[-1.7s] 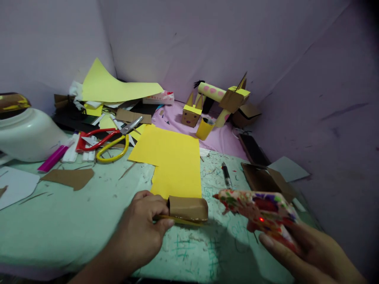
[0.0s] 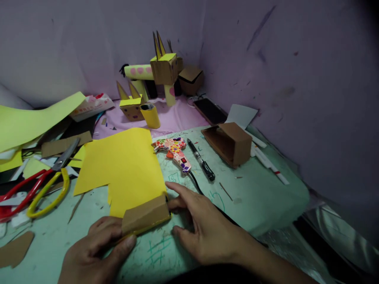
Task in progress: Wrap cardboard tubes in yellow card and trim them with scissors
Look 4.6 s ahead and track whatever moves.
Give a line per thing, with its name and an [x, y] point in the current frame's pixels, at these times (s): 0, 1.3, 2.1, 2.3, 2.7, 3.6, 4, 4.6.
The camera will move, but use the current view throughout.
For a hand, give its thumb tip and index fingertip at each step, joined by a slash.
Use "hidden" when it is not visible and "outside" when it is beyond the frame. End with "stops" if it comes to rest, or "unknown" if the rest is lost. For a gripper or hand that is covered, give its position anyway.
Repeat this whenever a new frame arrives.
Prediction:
left hand: [135, 232]/[131, 241] [132, 234]/[129, 252] [132, 236]/[130, 252] [133, 236]/[130, 254] [134, 234]/[131, 252] [131, 236]/[129, 257] [130, 235]/[131, 254] [130, 234]/[133, 251]
right hand: [180, 232]/[164, 184] [162, 224]/[164, 196] [163, 222]/[165, 196] [163, 223]/[166, 197] [163, 222]/[169, 201] [165, 222]/[168, 198] [178, 235]/[171, 189] [185, 153]/[189, 150]

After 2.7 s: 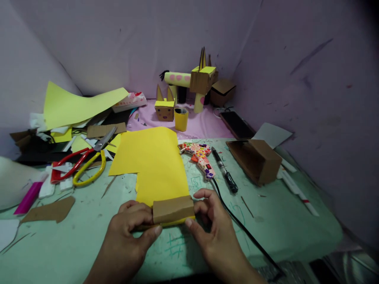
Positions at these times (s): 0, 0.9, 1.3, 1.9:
right hand: [187, 218]/[193, 200] [188, 218]/[192, 197] [200, 234]/[197, 189] [212, 159]/[215, 157]

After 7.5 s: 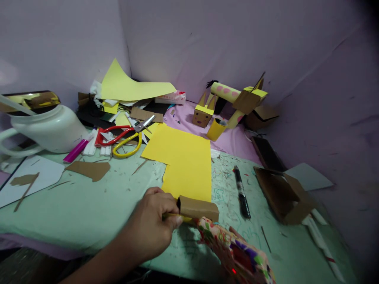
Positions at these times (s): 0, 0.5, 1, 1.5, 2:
floral patterned glue gun: hidden hidden [292, 196] [273, 170] [243, 158]

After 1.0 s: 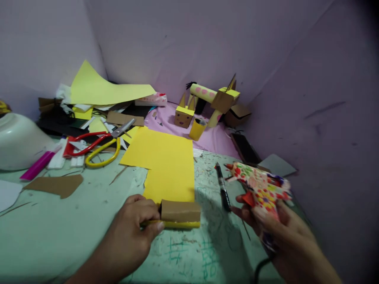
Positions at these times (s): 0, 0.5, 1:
floral patterned glue gun: [262, 188] [247, 165] [221, 156]
right hand: [251, 209]/[247, 200] [237, 173]/[238, 165] [216, 162]/[217, 160]

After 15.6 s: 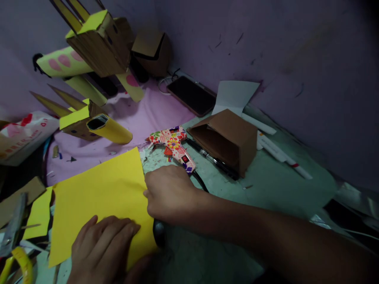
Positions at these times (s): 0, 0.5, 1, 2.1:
brown cardboard tube: hidden [134, 238] [134, 231] [109, 254]
bright yellow card sheet: [101, 201] [100, 198] [101, 194] [85, 215]

